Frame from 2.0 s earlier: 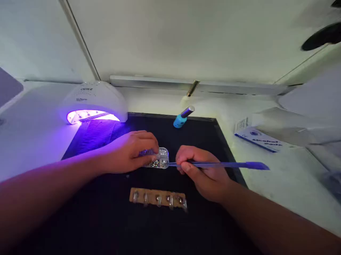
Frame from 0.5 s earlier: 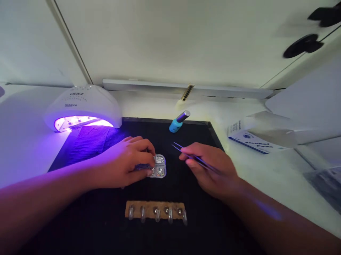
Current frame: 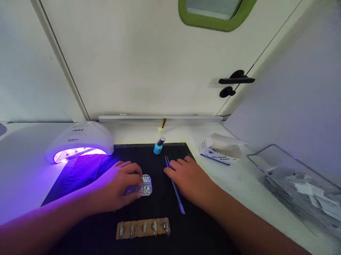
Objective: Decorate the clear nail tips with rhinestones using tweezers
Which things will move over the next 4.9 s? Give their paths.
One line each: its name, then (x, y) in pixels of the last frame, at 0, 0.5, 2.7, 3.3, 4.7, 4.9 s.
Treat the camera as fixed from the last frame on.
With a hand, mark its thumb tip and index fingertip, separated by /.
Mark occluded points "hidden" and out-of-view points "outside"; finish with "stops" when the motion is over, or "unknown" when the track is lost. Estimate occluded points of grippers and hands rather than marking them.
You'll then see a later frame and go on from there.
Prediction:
white alcohol pad packet: hidden hidden hidden (229, 151) outside outside
left hand: (140, 192)/(140, 189) (141, 194)/(142, 183) (138, 193)/(139, 188) (140, 196)/(139, 188) outside outside
right hand: (173, 173)/(169, 175) (170, 176)/(169, 166) (225, 149)/(228, 144) (230, 150)/(229, 144) outside outside

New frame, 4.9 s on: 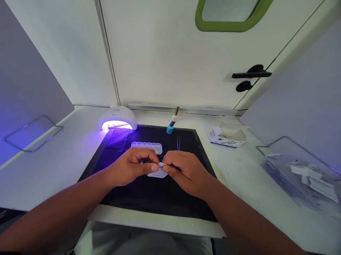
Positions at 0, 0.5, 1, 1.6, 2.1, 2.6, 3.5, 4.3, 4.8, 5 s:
white alcohol pad packet: (158, 171) (159, 174) (158, 178) (159, 182) (158, 182) (158, 185) (157, 172) (149, 163) (150, 166) (154, 170)
left hand: (162, 165)/(154, 171) (160, 163)/(155, 172) (159, 166)/(154, 174) (159, 171)/(155, 177) (157, 170)/(155, 178) (160, 174)/(155, 182) (152, 160)/(148, 168) (139, 151)/(138, 159) (143, 153)/(140, 162) (147, 158)/(143, 166)
right hand: (163, 165)/(167, 173) (162, 166)/(168, 175) (161, 170)/(169, 179) (161, 172)/(167, 181) (160, 174)/(168, 182) (160, 177)/(167, 185) (161, 165)/(159, 171) (233, 137)/(237, 131) (230, 132)/(228, 126) (178, 154)/(174, 144)

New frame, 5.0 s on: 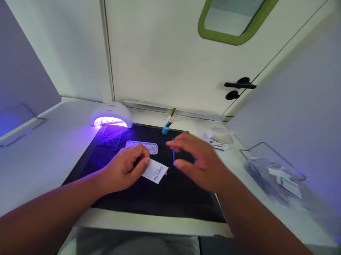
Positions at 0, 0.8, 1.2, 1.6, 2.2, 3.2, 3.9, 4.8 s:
white alcohol pad packet: (155, 171) (152, 183) (149, 190) (149, 188) (151, 184) (148, 178) (148, 176) (159, 183)
left hand: (147, 158)/(143, 166) (152, 171)/(146, 180) (150, 174)/(143, 182) (153, 177)/(147, 186) (155, 170)/(148, 181) (149, 167)/(146, 176) (149, 164)/(144, 173) (155, 166)/(150, 176)
right hand: (178, 154)/(174, 144) (154, 171)/(162, 180) (155, 175)/(165, 189) (156, 180)/(158, 189) (159, 173)/(160, 186) (156, 176)/(158, 185) (157, 176)/(157, 184) (157, 171)/(172, 178)

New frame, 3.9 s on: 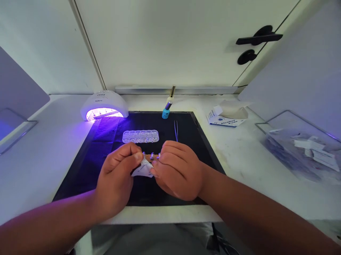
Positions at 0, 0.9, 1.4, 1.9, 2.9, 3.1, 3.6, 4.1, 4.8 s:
white alcohol pad packet: (144, 169) (158, 175) (155, 190) (150, 185) (161, 169) (162, 164) (171, 167) (262, 163) (266, 176)
torn white wrapper strip: hidden hidden hidden hidden (130, 151) (133, 140) hidden hidden hidden
left hand: (145, 155)/(140, 165) (152, 156)/(148, 168) (153, 169)/(140, 180) (152, 165)/(141, 179) (126, 133)/(123, 149) (126, 131)/(127, 144) (136, 131)/(138, 140) (249, 109)/(238, 106) (321, 148)/(316, 138)
right hand: (153, 168)/(157, 176) (156, 162)/(174, 168) (151, 173)/(170, 179) (155, 170)/(165, 187) (173, 169)/(172, 176) (175, 162)/(171, 166) (191, 158)/(183, 168) (281, 164)/(268, 161) (265, 187)/(265, 170)

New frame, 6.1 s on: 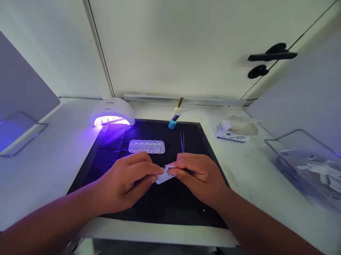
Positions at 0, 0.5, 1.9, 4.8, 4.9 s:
white alcohol pad packet: (166, 174) (165, 177) (169, 187) hidden hidden
small white alcohol wipe: hidden hidden hidden (152, 169) (146, 159)
left hand: (152, 176)/(165, 175) (148, 179)/(166, 178) (164, 197)/(167, 194) (154, 170)/(143, 171) (149, 157)/(142, 163)
right hand: (168, 166)/(169, 174) (166, 172)/(172, 182) (168, 182)/(173, 189) (334, 153)/(325, 156) (272, 157)/(273, 160)

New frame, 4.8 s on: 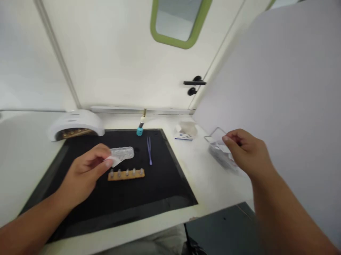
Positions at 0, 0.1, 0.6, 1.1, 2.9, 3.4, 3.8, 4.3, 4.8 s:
small white alcohol wipe: (116, 161) (111, 154) (119, 154) (127, 153) hidden (153, 137) (154, 138) (143, 155) (138, 157)
wooden holder with nail tips: (76, 133) (76, 133) (76, 133) (76, 133) (31, 160) outside outside stops
left hand: (116, 160)/(109, 166) (112, 151)/(108, 160) (115, 148)/(120, 142) (117, 146)/(118, 137) (22, 185)/(22, 176) outside outside (111, 170)/(118, 149) (137, 169)/(137, 160)
right hand: (222, 135)/(221, 137) (197, 141)/(199, 144) (150, 161)/(148, 150) (127, 155)/(131, 160) unknown

